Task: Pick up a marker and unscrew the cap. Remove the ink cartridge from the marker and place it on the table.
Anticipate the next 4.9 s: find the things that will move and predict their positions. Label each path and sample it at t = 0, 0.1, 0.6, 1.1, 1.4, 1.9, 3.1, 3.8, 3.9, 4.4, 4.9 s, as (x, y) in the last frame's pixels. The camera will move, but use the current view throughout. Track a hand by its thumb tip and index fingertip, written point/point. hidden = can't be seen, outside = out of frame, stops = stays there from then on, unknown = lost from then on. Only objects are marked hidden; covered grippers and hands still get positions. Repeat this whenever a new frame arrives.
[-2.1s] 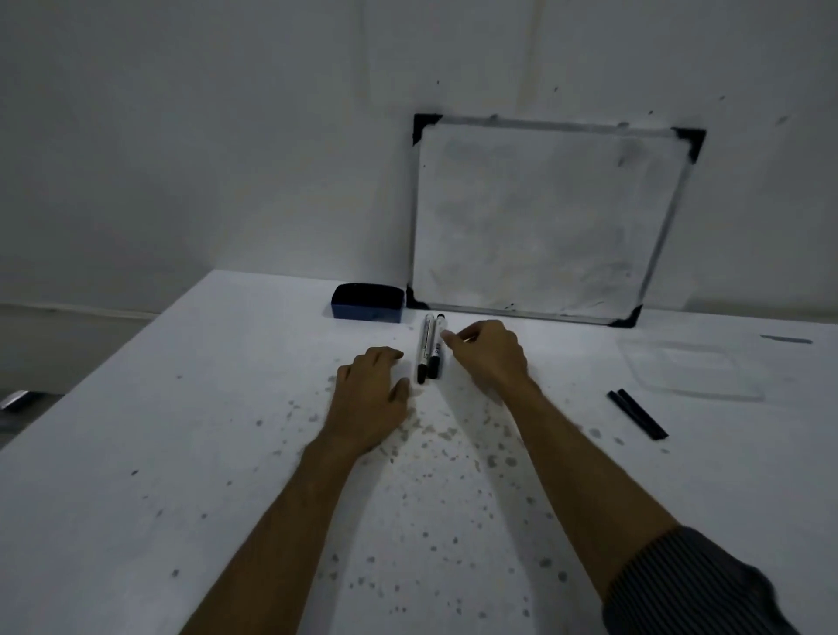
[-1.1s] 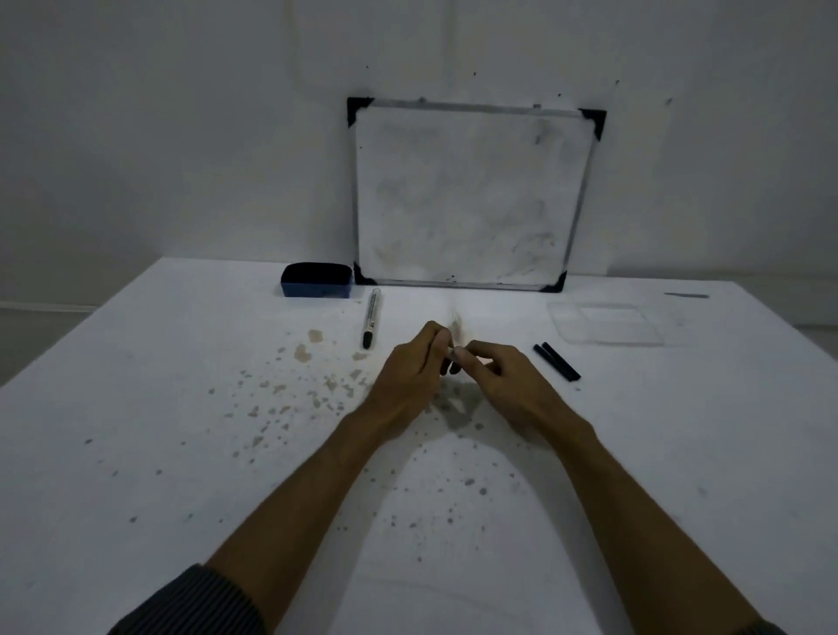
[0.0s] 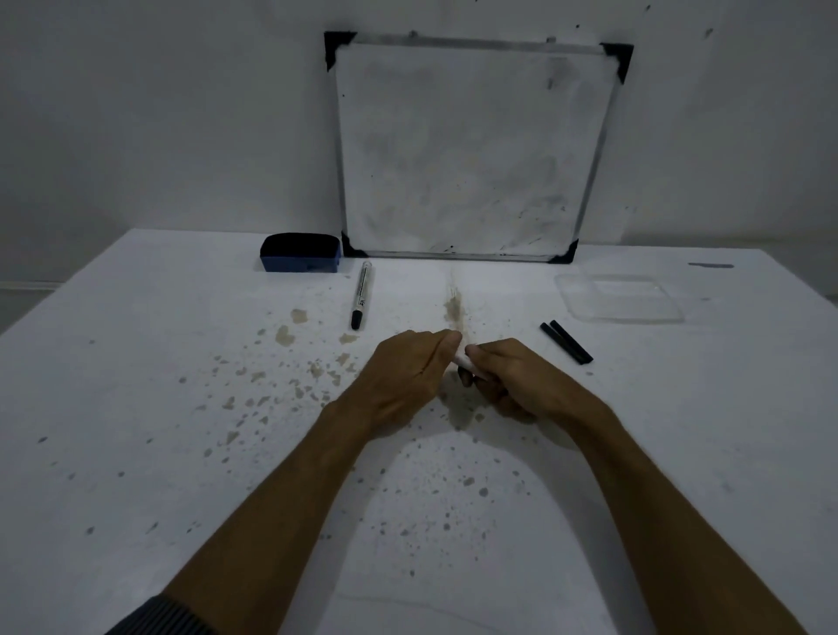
white marker with black cap: (470, 369) (460, 363) (469, 363) (493, 355) (495, 346) (487, 344) (469, 320) (454, 324) (464, 320) (525, 308) (488, 347)
black ink cartridge: hidden hidden hidden hidden hidden hidden hidden (403, 367) (405, 361) (435, 350) (437, 324)
left hand: (449, 330)/(444, 366) (444, 323)/(437, 374) (445, 332)/(438, 365) (430, 322)/(434, 359) (427, 328)/(423, 334) (429, 308)/(441, 305) (425, 325)/(464, 336) (430, 323)/(467, 330) (432, 323)/(462, 336) (437, 339)/(459, 349) (437, 327)/(442, 321)
right hand: (468, 341)/(468, 383) (460, 341)/(463, 375) (458, 349)/(457, 361) (467, 344)/(466, 332) (476, 336)/(470, 324) (469, 334)/(466, 322) (456, 320)/(452, 321) (441, 328)/(436, 331) (453, 318)/(443, 324) (519, 299)/(496, 309) (483, 345)/(489, 348)

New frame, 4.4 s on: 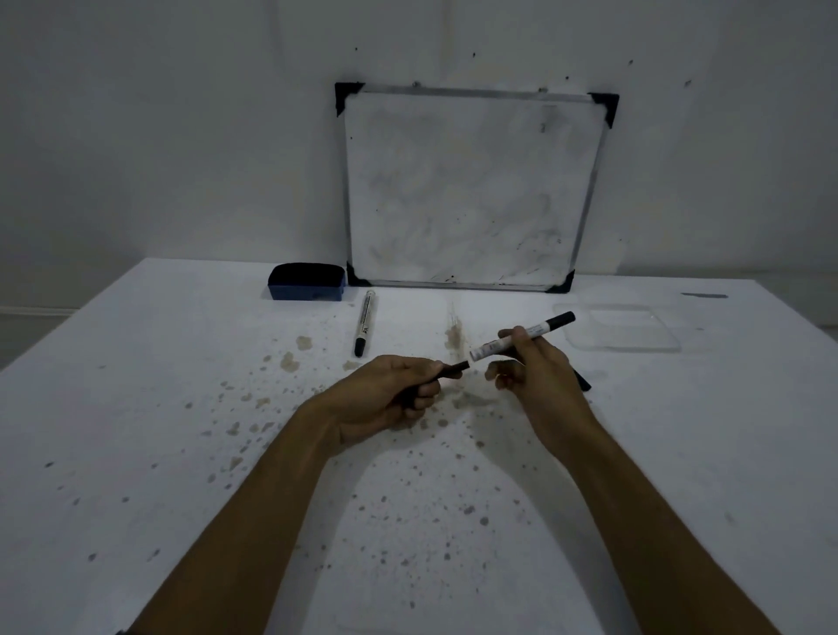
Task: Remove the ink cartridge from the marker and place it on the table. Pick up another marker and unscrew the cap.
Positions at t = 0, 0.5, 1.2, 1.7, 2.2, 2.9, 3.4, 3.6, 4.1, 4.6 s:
white marker with black cap: (522, 336) (488, 374) hidden hidden hidden (494, 394) (516, 365) (489, 347) (446, 386) (448, 384)
black ink cartridge: (436, 377) (437, 352) (565, 339) (641, 304) (632, 323) stops
black ink cartridge: (575, 380) (575, 380) (575, 380) (575, 380) (575, 380) (557, 367) (559, 324) (534, 316) (495, 347) (500, 354)
left hand: (438, 366)/(459, 376) (438, 354)/(442, 348) (557, 336)/(565, 329) (641, 298)/(634, 298) (640, 306)/(630, 292) (498, 397)/(527, 385) (521, 371)/(533, 361) (514, 335)/(511, 339) (463, 376)/(474, 362) (462, 377)/(471, 356)
right hand: (517, 328)/(494, 337) (482, 373)/(489, 375) (633, 379)/(634, 372) (669, 365)/(678, 355) (664, 364)/(675, 352) (566, 367)/(572, 362) (569, 333)/(566, 331) (546, 325)/(534, 327) (502, 339)/(488, 345) (506, 343)/(495, 352)

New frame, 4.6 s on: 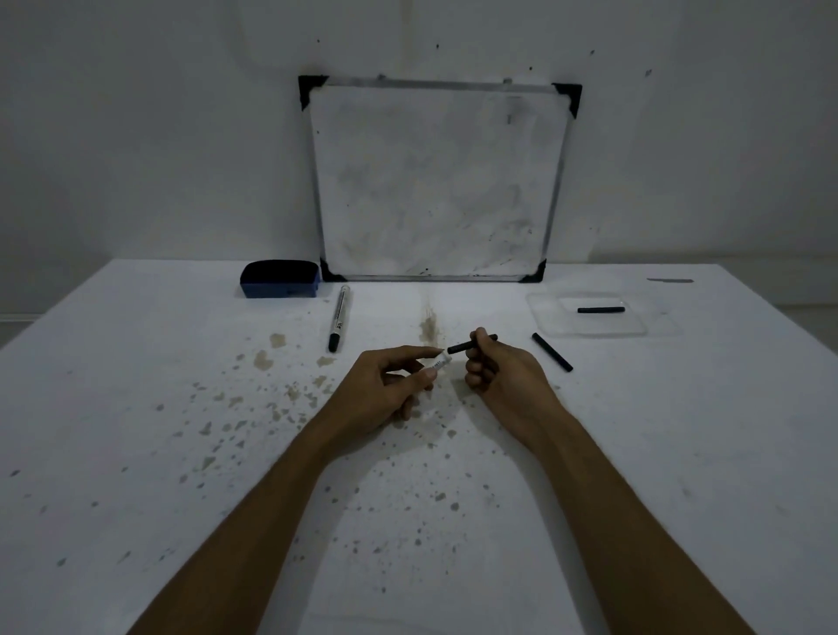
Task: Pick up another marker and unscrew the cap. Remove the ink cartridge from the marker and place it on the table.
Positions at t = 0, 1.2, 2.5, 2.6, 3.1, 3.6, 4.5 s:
white marker with black cap: (419, 376) (361, 351) (406, 356) (405, 356) (387, 346) (405, 333) (395, 295)
small black marker end cap: hidden (402, 356) (433, 334) (431, 336) (378, 292) (384, 291) (354, 288)
left hand: (432, 369)/(442, 348) (383, 328)/(394, 327) (415, 348)/(424, 349) (414, 349)/(422, 355) (379, 316)/(394, 316) (339, 293)/(324, 289) (347, 326)/(320, 330)
right hand: (476, 333)/(465, 342) (401, 355)/(399, 349) (444, 333)/(432, 325) (441, 334)/(429, 328) (417, 334)/(431, 330) (408, 334)/(416, 337) (412, 308)/(419, 292)

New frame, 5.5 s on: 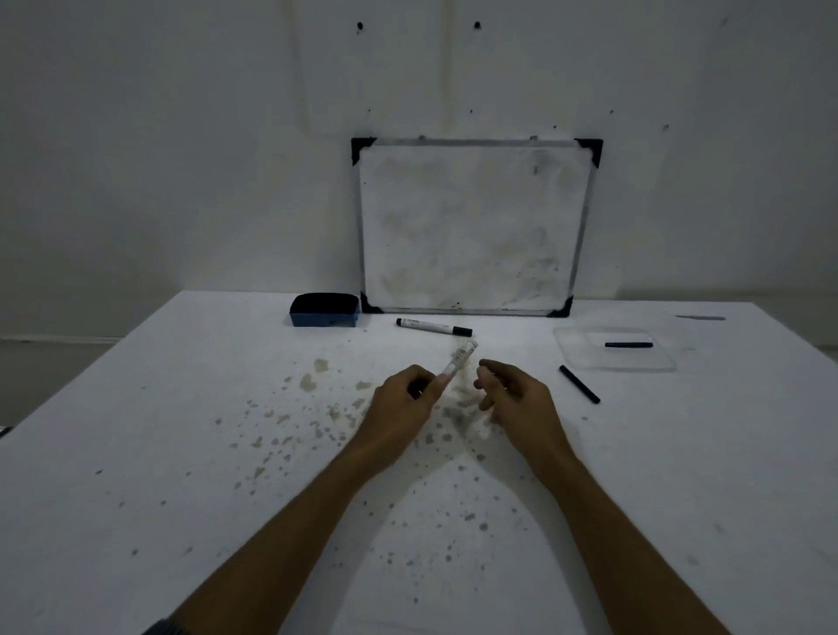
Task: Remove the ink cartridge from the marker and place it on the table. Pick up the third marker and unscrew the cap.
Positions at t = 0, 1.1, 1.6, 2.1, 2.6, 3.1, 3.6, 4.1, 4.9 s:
white marker with black cap: (445, 374) (453, 409) (467, 420) (481, 409) (493, 416) (471, 407) (498, 364) (455, 380) (485, 364)
small marker end plug: hidden hidden hidden (440, 393) (420, 390) hidden hidden hidden hidden
left hand: (447, 374)/(444, 388) (439, 381)/(442, 420) (448, 393)/(451, 416) (433, 372)/(435, 414) (416, 388)/(413, 385) (440, 378)/(446, 374) (449, 380)/(457, 383) (442, 384)/(470, 389) (446, 385)/(476, 398)
right hand: (486, 369)/(482, 362) (458, 397)/(449, 420) (460, 405)/(455, 431) (462, 402)/(461, 389) (478, 385)/(476, 383) (466, 398)/(472, 401) (490, 367)/(476, 372) (442, 391)/(446, 385) (474, 367)/(470, 373)

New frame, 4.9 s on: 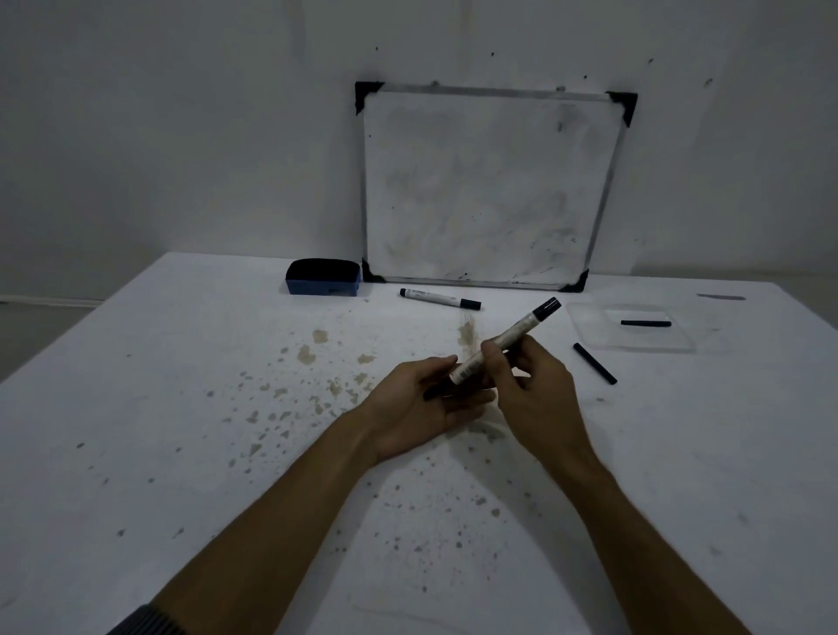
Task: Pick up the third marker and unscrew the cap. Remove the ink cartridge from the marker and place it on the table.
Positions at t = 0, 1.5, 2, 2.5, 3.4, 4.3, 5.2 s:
white marker with black cap: (505, 340) (482, 367) (448, 318) (439, 325) (446, 352) stops
black ink cartridge: (440, 388) (393, 323) (371, 324) (385, 336) (641, 317) stops
black ink cartridge: (594, 364) (594, 364) (594, 364) (594, 364) (594, 364) (594, 364) (495, 329)
left hand: (457, 362)/(488, 376) (394, 328)/(410, 311) (367, 334)/(369, 337) (376, 344)/(376, 336) (626, 319)/(622, 314) (649, 289)/(639, 293) (433, 342)/(435, 325)
right hand: (491, 343)/(485, 350) (471, 367)/(478, 352) (448, 320)/(451, 313) (444, 334)/(459, 312) (688, 385)/(703, 381) (680, 375)/(683, 373) (506, 340)/(506, 343)

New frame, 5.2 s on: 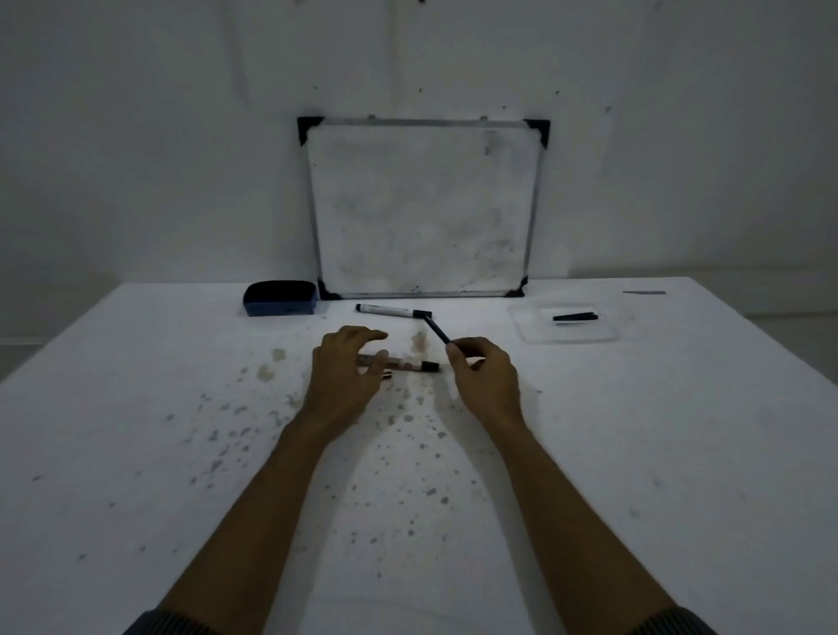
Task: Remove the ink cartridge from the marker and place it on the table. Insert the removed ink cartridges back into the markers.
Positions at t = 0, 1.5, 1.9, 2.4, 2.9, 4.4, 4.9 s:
white marker with black cap: (397, 364) (391, 373) (393, 380) (398, 384) (368, 369) (406, 375) (404, 371)
small marker end plug: (385, 374) hidden hidden hidden hidden (446, 347) (437, 343)
black ink cartridge: (441, 335) (456, 332) (459, 340) (459, 345) hidden hidden hidden
left hand: (384, 352)/(386, 336) (403, 353)/(419, 353) (407, 364)/(417, 351) (416, 372)/(425, 357) (381, 353)/(391, 350) (417, 367)/(422, 351) (406, 363)/(418, 354)
right hand: (450, 344)/(451, 347) (472, 332)/(461, 328) (473, 335)/(465, 330) (472, 340)/(465, 333) (431, 346)/(421, 334) (447, 343)/(437, 328) (442, 347)/(435, 340)

